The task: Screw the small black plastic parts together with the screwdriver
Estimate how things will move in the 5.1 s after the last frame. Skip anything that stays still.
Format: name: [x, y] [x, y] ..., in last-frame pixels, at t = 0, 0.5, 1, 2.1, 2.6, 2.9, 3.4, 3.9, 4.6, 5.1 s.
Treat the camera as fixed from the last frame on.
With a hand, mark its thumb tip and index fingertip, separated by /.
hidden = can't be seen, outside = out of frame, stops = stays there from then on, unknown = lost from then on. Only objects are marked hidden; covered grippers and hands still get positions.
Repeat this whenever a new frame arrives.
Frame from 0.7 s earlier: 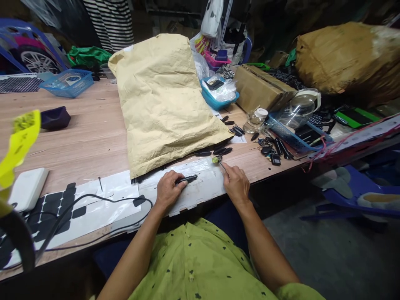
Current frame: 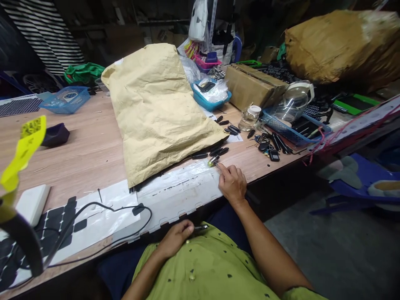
small mallet with yellow-green tip: [218, 167] [217, 167] [215, 166] [217, 167] [211, 173] [194, 184] [197, 182] [213, 167] stops
small black plastic part: [199, 156] [199, 156] [199, 156] [183, 183] [183, 183] [181, 183] [183, 184] [183, 184] [205, 232] hidden
left hand: [194, 227]/[193, 234] [189, 219]/[188, 222] [199, 168]/[200, 161] [182, 185]/[182, 182] [182, 186]/[184, 182] [183, 186]/[185, 183] [184, 186]/[186, 183] [183, 186]/[185, 183] [203, 234]/[205, 235] [187, 225]/[191, 219]
right hand: [224, 174]/[217, 164] [223, 174]/[217, 164] [221, 175]/[215, 164] [223, 174]/[218, 164] [213, 179]/[207, 169] [199, 190]/[189, 181] [202, 189]/[193, 180] [218, 171]/[211, 165] stops

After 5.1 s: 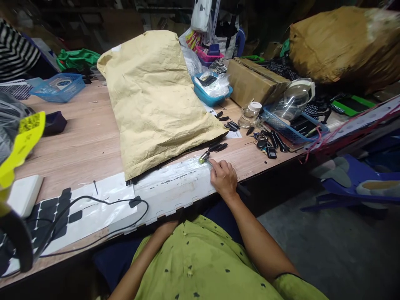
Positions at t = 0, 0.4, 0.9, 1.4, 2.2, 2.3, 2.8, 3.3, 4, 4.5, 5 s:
small mallet with yellow-green tip: [209, 163] [209, 163] [208, 162] [207, 161] [209, 162] [209, 162] [192, 180] [193, 177] [210, 164] stops
small black plastic part: hidden hidden hidden hidden [181, 180] [180, 180] [179, 179] [180, 178] [182, 176] [200, 225] hidden
left hand: [183, 218]/[187, 212] [188, 195]/[190, 200] [151, 159]/[150, 154] [160, 162]/[157, 161] [179, 182]/[179, 179] [180, 182]/[179, 179] [180, 181]/[182, 178] [180, 181]/[182, 178] [179, 178]/[181, 178] [196, 221]/[197, 226] unknown
right hand: [214, 168]/[208, 159] [214, 168]/[208, 160] [214, 168]/[208, 160] [213, 168]/[208, 160] [214, 167]/[209, 160] [214, 167]/[209, 159] [199, 184]/[189, 177] [198, 184]/[188, 176] [216, 169]/[210, 163] stops

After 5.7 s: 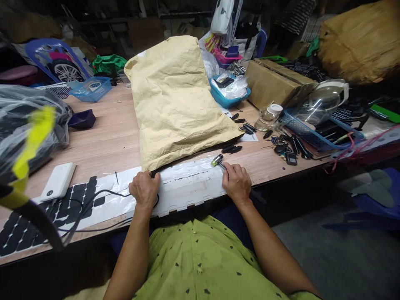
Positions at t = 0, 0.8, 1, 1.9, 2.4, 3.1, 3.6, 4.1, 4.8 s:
small mallet with yellow-green tip: [221, 165] [222, 165] [222, 165] [200, 182] [209, 177] [228, 165] stops
small black plastic part: [152, 174] [194, 179] [194, 179] [193, 180] [194, 179] [194, 175] [209, 228] hidden hidden
left hand: [155, 173]/[152, 176] [189, 182]/[189, 178] [190, 182]/[190, 178] [193, 183]/[193, 181] [193, 183]/[192, 181] [188, 178]/[190, 182] [202, 225]/[201, 229] unknown
right hand: [227, 171]/[222, 164] [227, 171]/[222, 164] [227, 171]/[222, 164] [207, 186]/[197, 181] [216, 182]/[206, 176] [232, 171]/[227, 163] stops

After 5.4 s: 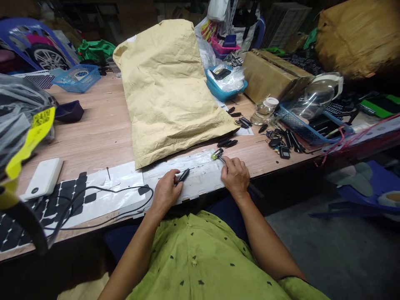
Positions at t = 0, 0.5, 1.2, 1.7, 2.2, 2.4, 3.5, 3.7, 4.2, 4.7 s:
small mallet with yellow-green tip: [221, 159] [221, 159] [194, 178] [203, 172] [217, 163] stops
left hand: [178, 183]/[180, 175] [184, 177]/[185, 173] [185, 177]/[187, 174] [186, 177]/[187, 174] [186, 177]/[186, 174] [185, 177]/[186, 174] [192, 208]/[192, 207] [189, 207]/[189, 202] [179, 171]/[181, 172] [159, 152]/[163, 144]
right hand: [226, 165]/[221, 157] [227, 164]/[221, 157] [202, 181]/[191, 176] [208, 177]/[200, 171] [223, 167]/[217, 161] stops

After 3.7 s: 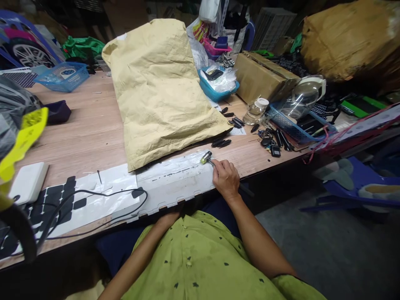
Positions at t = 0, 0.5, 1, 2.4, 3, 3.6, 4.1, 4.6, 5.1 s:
small mallet with yellow-green tip: [211, 163] [211, 163] [211, 163] [211, 162] [214, 162] [191, 175] [193, 175] [213, 162] [213, 162]
small black plastic part: hidden hidden hidden [177, 171] [183, 173] [183, 174] [183, 175] [185, 173] [193, 205]
left hand: [185, 208]/[185, 203] [174, 172]/[176, 173] [153, 154]/[157, 145] [174, 174]/[173, 171] [181, 177]/[181, 173] [182, 178]/[183, 174] [182, 178]/[184, 174] [182, 176]/[184, 174] [187, 205]/[190, 201]
right hand: [216, 167]/[210, 160] [216, 167]/[211, 161] [216, 167]/[210, 161] [216, 167]/[211, 161] [217, 167]/[211, 161] [196, 181]/[186, 175] [200, 179]/[191, 173] [219, 166]/[212, 161] [217, 167]/[212, 160]

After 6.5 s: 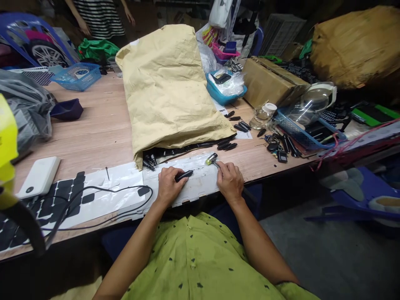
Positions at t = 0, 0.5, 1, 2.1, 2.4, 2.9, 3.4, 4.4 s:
small mallet with yellow-green tip: [216, 164] [202, 173] [197, 175] [215, 164] stops
small black plastic part: [184, 175] [186, 174] [186, 174] [184, 170] [205, 214] hidden hidden hidden
left hand: [184, 178]/[185, 174] [186, 178]/[187, 175] [187, 178]/[188, 175] [177, 166]/[178, 179] [198, 209]/[201, 209] [185, 210]/[187, 209] [172, 173]/[171, 174] [161, 168]/[161, 164]
right hand: [221, 169]/[216, 162] [207, 177]/[200, 172] [203, 180]/[194, 174] [220, 168]/[215, 163] stops

